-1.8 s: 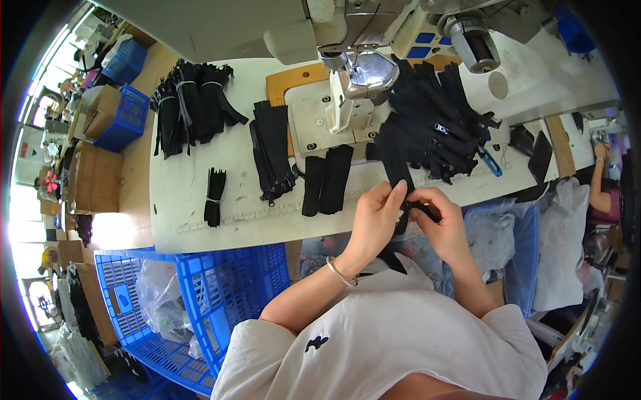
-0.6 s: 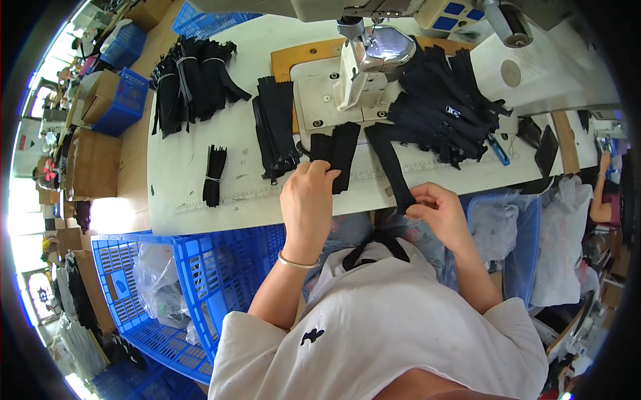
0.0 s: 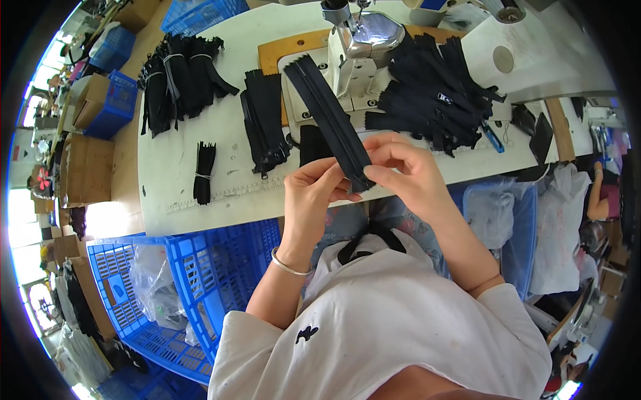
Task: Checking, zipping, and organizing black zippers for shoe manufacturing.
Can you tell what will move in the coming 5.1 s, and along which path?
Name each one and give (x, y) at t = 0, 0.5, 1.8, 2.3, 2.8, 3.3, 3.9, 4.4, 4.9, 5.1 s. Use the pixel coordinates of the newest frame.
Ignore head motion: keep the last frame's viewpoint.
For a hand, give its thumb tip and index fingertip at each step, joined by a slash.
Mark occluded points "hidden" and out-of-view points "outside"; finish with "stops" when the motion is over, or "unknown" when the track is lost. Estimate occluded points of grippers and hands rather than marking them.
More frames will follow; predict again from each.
black zipper: (329, 122) (338, 127) (345, 86) (356, 79) (348, 72) (350, 54) (329, 49) (264, 81) (271, 115) (271, 115)
black zipper: hidden hidden hidden hidden hidden hidden hidden hidden (439, 58) (503, 60)
left hand: (339, 163)/(349, 162) (358, 153)/(353, 173) (343, 82)/(346, 104) (346, 48)/(350, 70) (343, 82)/(344, 97) (338, 48)/(335, 60) (311, 22)/(309, 26) (262, 92)/(258, 106) (429, 111)/(424, 86) (412, 116)/(420, 95)
right hand: (370, 172)/(369, 168) (374, 160)/(371, 165) (370, 149)/(373, 155) (371, 118)/(373, 127) (368, 118)/(370, 131) (364, 77)/(365, 95) (382, 179)/(381, 191) (449, 96)/(454, 89) (442, 63)/(441, 43) (499, 67)/(502, 58)

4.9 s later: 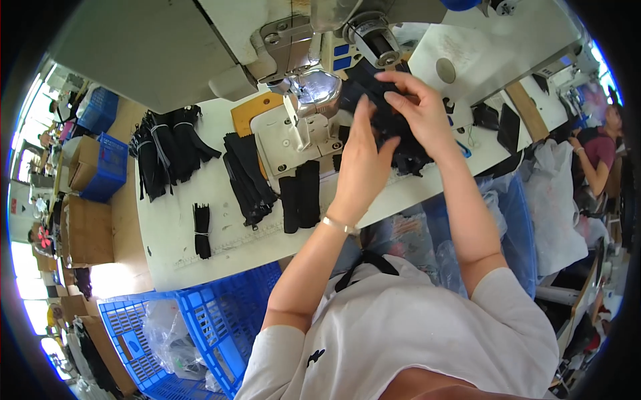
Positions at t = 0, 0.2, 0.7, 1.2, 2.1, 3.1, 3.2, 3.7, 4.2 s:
black zipper: (386, 90) (445, 73) (337, 204) (344, 188) (294, 166) (308, 171) (307, 172) (302, 139) (308, 131)
left hand: (388, 141)/(379, 119) (377, 147)/(381, 126) (338, 200)/(335, 215) (311, 204)/(302, 206) (309, 202)/(316, 200) (326, 189)/(327, 205) (323, 178)/(323, 196) (310, 146)/(310, 168) (307, 113)/(305, 127)
right hand: (389, 94)/(385, 75) (441, 81)/(443, 71) (364, 251)/(360, 247) (366, 218)/(361, 205) (330, 212)/(334, 205) (342, 202)/(342, 209) (342, 201)/(343, 208) (338, 190)/(343, 197) (327, 165)/(333, 173)

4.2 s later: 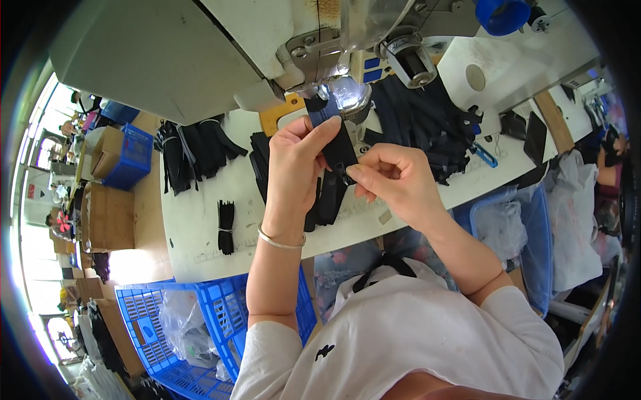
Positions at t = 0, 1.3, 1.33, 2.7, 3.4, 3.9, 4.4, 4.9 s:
black zipper: (334, 140) (318, 106) (317, 107) (280, 170) stops
black zipper: hidden hidden hidden (393, 171) (365, 198) (327, 173) (324, 180) (328, 183)
left hand: (333, 119)/(330, 132) (305, 91)/(311, 101) (303, 88)/(308, 96) (376, 184)/(385, 187) (332, 201)/(321, 195) (335, 207)/(342, 206) (345, 204)/(350, 212) (346, 204)/(345, 216)
right hand: (351, 172)/(358, 180) (342, 124)/(349, 135) (344, 126)/(350, 138) (405, 184)/(405, 178) (398, 235)/(393, 223) (367, 224)/(366, 214) (361, 211)/(364, 210) (360, 213)/(362, 222)

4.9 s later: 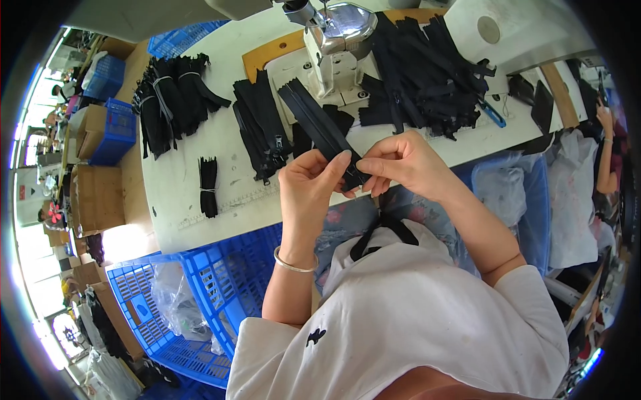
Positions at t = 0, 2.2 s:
black zipper: (322, 130) (327, 67)
left hand: (344, 153)/(343, 168) (313, 56)/(324, 83)
right hand: (361, 165)/(362, 175) (350, 90)/(351, 107)

